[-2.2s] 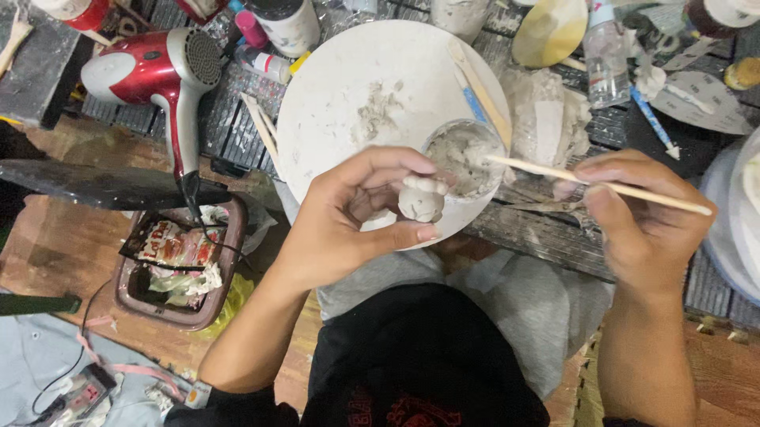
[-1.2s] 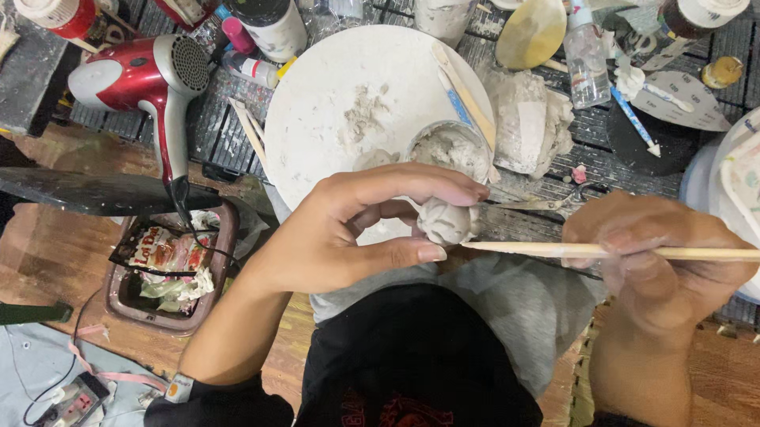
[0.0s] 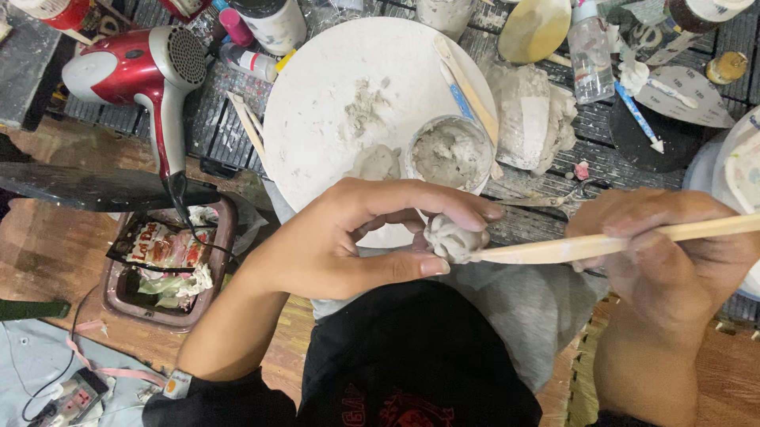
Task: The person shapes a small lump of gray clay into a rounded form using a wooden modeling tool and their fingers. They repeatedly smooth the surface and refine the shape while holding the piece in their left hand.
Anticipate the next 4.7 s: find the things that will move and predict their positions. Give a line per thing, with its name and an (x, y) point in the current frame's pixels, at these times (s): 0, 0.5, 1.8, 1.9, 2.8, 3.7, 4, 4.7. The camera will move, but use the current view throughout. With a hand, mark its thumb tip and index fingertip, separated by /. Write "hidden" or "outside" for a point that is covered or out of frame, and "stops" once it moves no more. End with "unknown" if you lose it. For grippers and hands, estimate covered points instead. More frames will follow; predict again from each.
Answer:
small gray clay figure: (455, 236) (451, 233) (434, 246) (441, 252) (452, 271) (455, 263) (455, 261) (462, 293)
wooden modeling knife: (615, 242) (622, 240) (577, 249) (601, 292) (581, 308) (529, 343) (526, 353) (619, 340)
left hand: (439, 266)/(467, 229) (435, 257)/(469, 205) (417, 269)/(442, 226) (425, 281)/(450, 226) (441, 308)/(457, 244) (447, 295)/(464, 220) (446, 295)/(463, 220) (444, 308)/(478, 273)
right hand: (650, 239)/(624, 228) (660, 242)/(636, 233) (597, 254)/(579, 249) (635, 309)/(618, 302) (616, 323)/(613, 296) (551, 376)/(555, 341) (529, 379)/(548, 359) (662, 354)/(620, 337)

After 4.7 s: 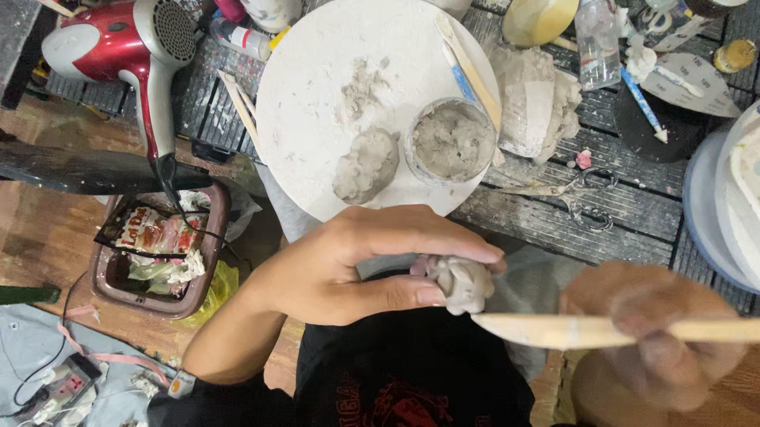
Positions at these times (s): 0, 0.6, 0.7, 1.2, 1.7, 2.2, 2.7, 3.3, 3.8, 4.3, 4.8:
small gray clay figure: (461, 282) (462, 318) (463, 323) (463, 312) (461, 326) (458, 309) (456, 307) (456, 299) (460, 286) (460, 275) (409, 246)
wooden modeling knife: (617, 331) (612, 312) (613, 310) (614, 310) (605, 300) (618, 332) (606, 356) (602, 360) (606, 357) (636, 352) (505, 265)
left hand: (442, 298)/(478, 262) (440, 337)/(485, 298) (440, 342)/(486, 303) (439, 350)/(479, 298) (442, 346)/(485, 307) (434, 331)/(472, 285) (435, 327)/(469, 276) (434, 313)/(468, 264) (445, 318)/(473, 254) (446, 315)/(473, 243) (399, 271)/(419, 234)
right hand: (660, 346)/(618, 328) (654, 311)/(614, 300) (658, 305)/(617, 295) (662, 312)/(619, 304) (647, 291)/(612, 288) (647, 350)/(624, 316) (616, 384)/(596, 360) (618, 392)/(594, 365) (632, 399)/(599, 358) (683, 386)/(651, 355) (502, 272)/(503, 265)

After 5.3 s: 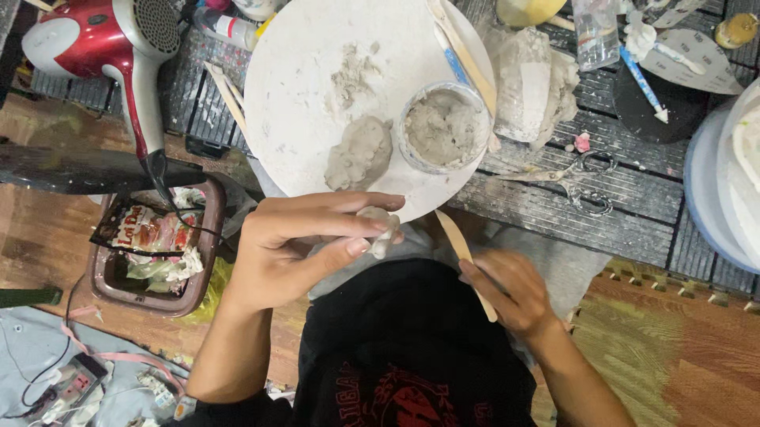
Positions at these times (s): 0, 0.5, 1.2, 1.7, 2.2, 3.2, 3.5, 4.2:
small gray clay figure: (379, 230) (366, 225) (408, 261) (436, 255) (410, 261) (428, 296) stops
wooden modeling knife: (465, 263) (522, 226) (531, 207) (524, 206) (537, 221) (547, 329) (542, 327) (553, 336)
left hand: (364, 246)/(377, 225) (349, 241)/(362, 211) (405, 280)/(416, 217) (431, 270)/(438, 204) (406, 278)/(406, 230) (414, 313)/(440, 267) (416, 314)/(444, 274) (415, 316)/(448, 283)
right hand: (465, 278)/(465, 263) (523, 228)/(522, 215) (538, 204)/(533, 196) (531, 203)/(525, 196) (559, 225)/(543, 220) (561, 343)/(565, 323) (549, 345)/(555, 326) (556, 353)/(565, 335)

